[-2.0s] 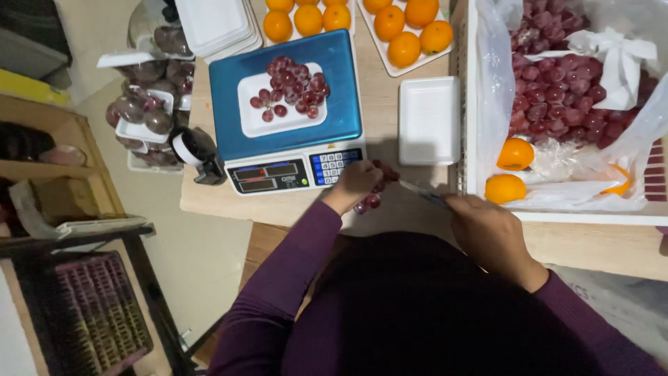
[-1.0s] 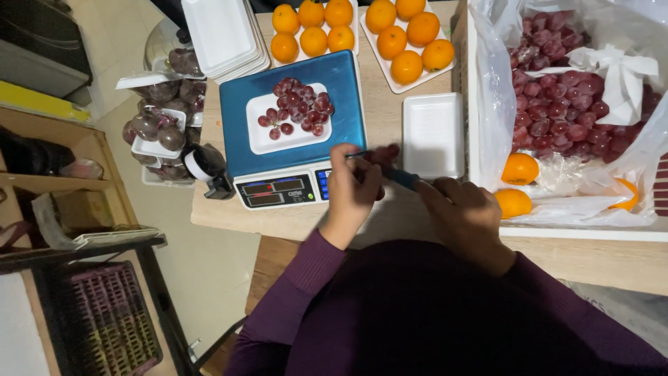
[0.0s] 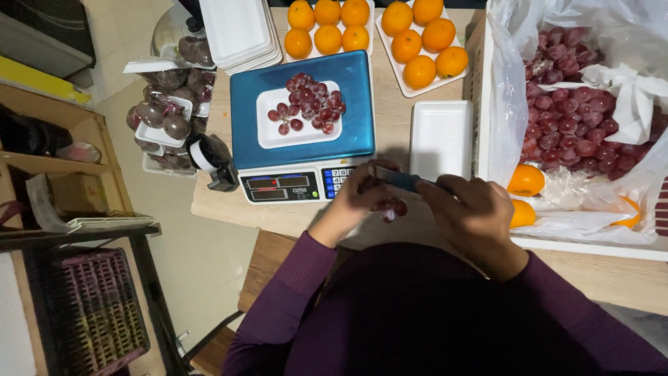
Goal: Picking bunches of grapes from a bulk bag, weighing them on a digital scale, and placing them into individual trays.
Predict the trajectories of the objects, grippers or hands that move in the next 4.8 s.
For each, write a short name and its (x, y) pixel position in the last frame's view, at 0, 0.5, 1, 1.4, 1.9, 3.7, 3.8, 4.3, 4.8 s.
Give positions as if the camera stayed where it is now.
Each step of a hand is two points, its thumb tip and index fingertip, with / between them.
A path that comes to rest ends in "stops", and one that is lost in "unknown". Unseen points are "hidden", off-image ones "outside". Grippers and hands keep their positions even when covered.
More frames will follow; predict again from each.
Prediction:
blue utility knife: (405, 181) (429, 180) (417, 193) hidden hidden (414, 201) stops
large bunch of red grapes: (316, 101) (316, 101) (316, 101) (316, 101) (316, 101) (316, 101) (316, 101) (311, 102) (300, 106)
small cluster of red grapes: (386, 197) (359, 215) (348, 212) (347, 220) (300, 248) (261, 289) (261, 290) (270, 186) (273, 181)
small sprig of red grapes: hidden hidden hidden hidden (342, 179) (273, 117) stops
left hand: (393, 187)/(398, 165) (376, 215)/(379, 205) (351, 203)/(366, 177) (347, 204)/(361, 181) (293, 230)/(300, 182) (249, 280)/(260, 250) (248, 281)/(259, 251) (255, 169)/(252, 151) (262, 158)/(266, 146)
right hand: (434, 193)/(416, 188) (447, 209)/(448, 191) (432, 206)/(428, 202) (384, 188)/(382, 167) (362, 167)/(355, 165) (323, 268)/(334, 262) (333, 179)/(322, 187) (313, 127)/(314, 78) (296, 123)/(305, 87)

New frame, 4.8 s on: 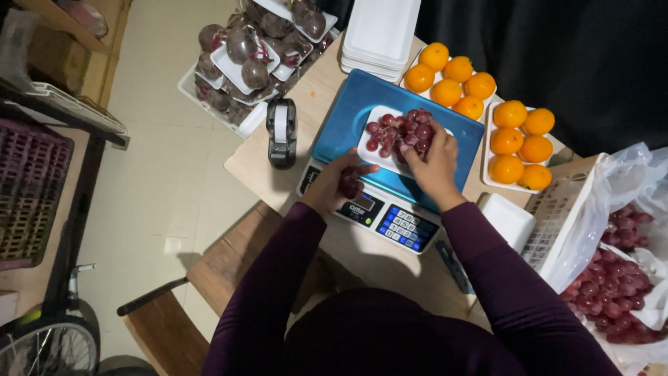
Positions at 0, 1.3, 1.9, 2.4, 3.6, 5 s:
large bunch of red grapes: (417, 133) (419, 139) (427, 139) (424, 140) (424, 140) (435, 143)
small cluster of red grapes: (351, 183) (299, 244) (307, 253) (359, 246) (412, 165) (426, 130)
left hand: (359, 158)/(361, 147) (295, 223)/(310, 215) (299, 233)/(315, 228) (353, 226)/(358, 221) (429, 166)/(422, 159) (437, 133)/(437, 119)
right hand: (405, 144)/(431, 120) (439, 134)/(448, 123) (444, 149)/(442, 125) (436, 198)/(433, 198) (515, 195)/(525, 171) (444, 154)/(442, 149)

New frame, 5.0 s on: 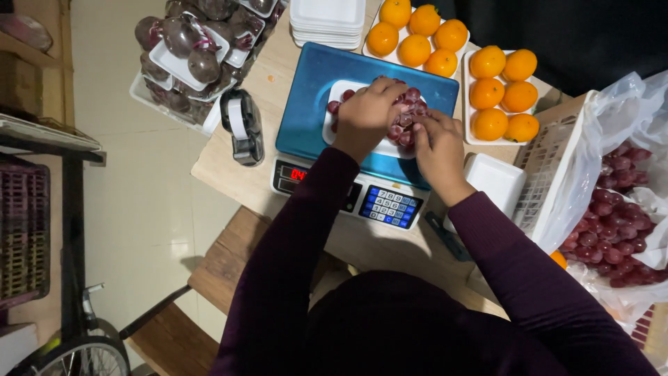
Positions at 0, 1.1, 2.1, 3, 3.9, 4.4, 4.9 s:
large bunch of red grapes: (406, 115) (404, 108) (408, 115) (407, 119) (397, 105) (400, 107) (394, 107)
left hand: (407, 103)/(405, 88) (393, 122)/(405, 98) (382, 94)/(389, 72) (403, 107)/(409, 83) (378, 111)/(382, 99) (366, 112)/(369, 92) (366, 115)/(381, 85)
right hand: (418, 126)/(415, 119) (409, 117)/(422, 116) (528, 153)/(526, 146) (424, 169)/(453, 117) (408, 89)/(420, 71) (418, 105)/(414, 81) (387, 99)/(404, 82)

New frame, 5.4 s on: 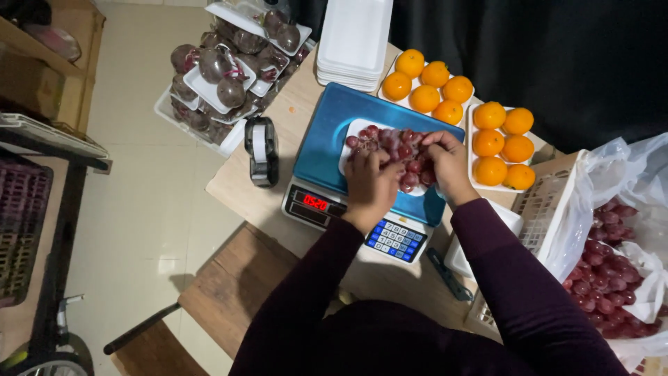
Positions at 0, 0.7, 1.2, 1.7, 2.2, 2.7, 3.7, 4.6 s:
large bunch of red grapes: (409, 158) (412, 150) (412, 150) (408, 153) (415, 150) (416, 148) (395, 149) (399, 154)
small sprig of red grapes: (365, 139) (365, 139) (365, 139) (365, 139) (374, 133) (347, 121) (299, 157) (273, 178)
left hand: (394, 178)/(398, 166) (366, 181)/(374, 175) (380, 169)/(393, 153) (366, 154)/(370, 142) (373, 144)/(367, 139) (336, 121)/(344, 121) (295, 149)/(294, 151) (263, 176)/(269, 169)
right hand: (429, 147)/(421, 137) (466, 145)/(460, 133) (437, 151)/(431, 132) (451, 164)/(443, 143) (443, 152)/(438, 142) (381, 157)/(385, 149) (381, 161)/(376, 147) (439, 118)/(439, 119)

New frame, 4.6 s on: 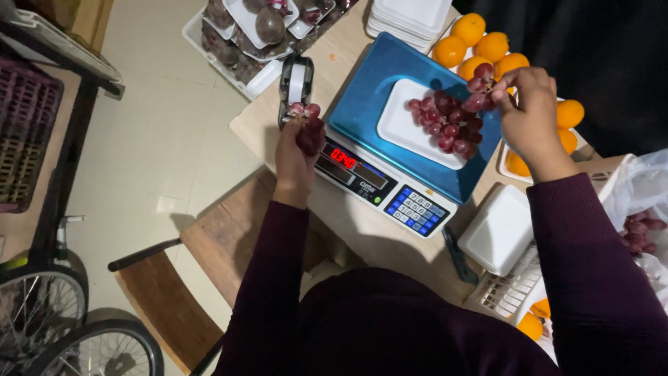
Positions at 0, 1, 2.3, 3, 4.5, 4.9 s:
large bunch of red grapes: (450, 123) (450, 123) (450, 123) (438, 114) (446, 126) (446, 126)
small sprig of red grapes: (308, 126) (316, 133) (313, 136) (344, 145) (436, 173) (469, 195)
left hand: (297, 122)/(304, 116) (308, 126)/(313, 128) (305, 127)/(310, 128) (340, 135)/(342, 130) (427, 148)/(438, 166) (459, 212)/(461, 199)
right hand: (496, 93)/(497, 93) (471, 108)/(474, 97) (493, 102)/(496, 97) (435, 139)/(434, 89) (480, 171)/(485, 158) (490, 201)/(492, 185)

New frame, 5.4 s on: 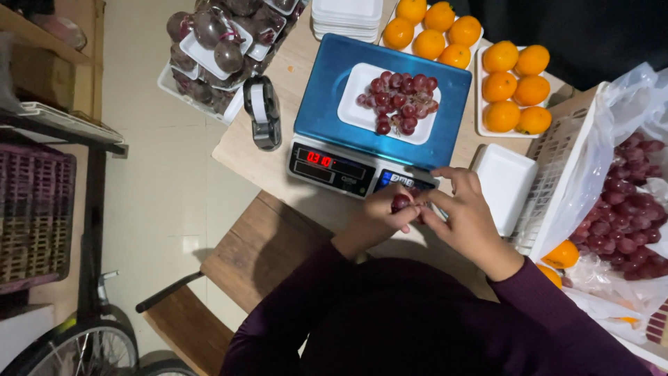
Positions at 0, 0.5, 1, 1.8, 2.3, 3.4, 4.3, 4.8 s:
blue utility knife: (450, 217) (450, 217) (450, 217) (450, 217) (450, 217) (450, 217) (442, 224) (462, 238)
small sprig of red grapes: (408, 203) (406, 209) (409, 217) (435, 239) (442, 234) (422, 232) (386, 213) (404, 187)
left hand: (419, 207)/(413, 206) (414, 213)/(405, 215) (417, 222)/(415, 228) (439, 239)/(436, 244) (443, 235)/(444, 235) (421, 230)/(423, 228) (392, 207)/(390, 207) (410, 184)/(408, 182)
right hand: (421, 208)/(420, 201) (417, 215)/(424, 213) (421, 223)/(425, 223) (439, 238)/(437, 246) (447, 231)/(441, 235) (428, 222)/(418, 224) (442, 245)/(448, 220) (467, 207)/(437, 210)

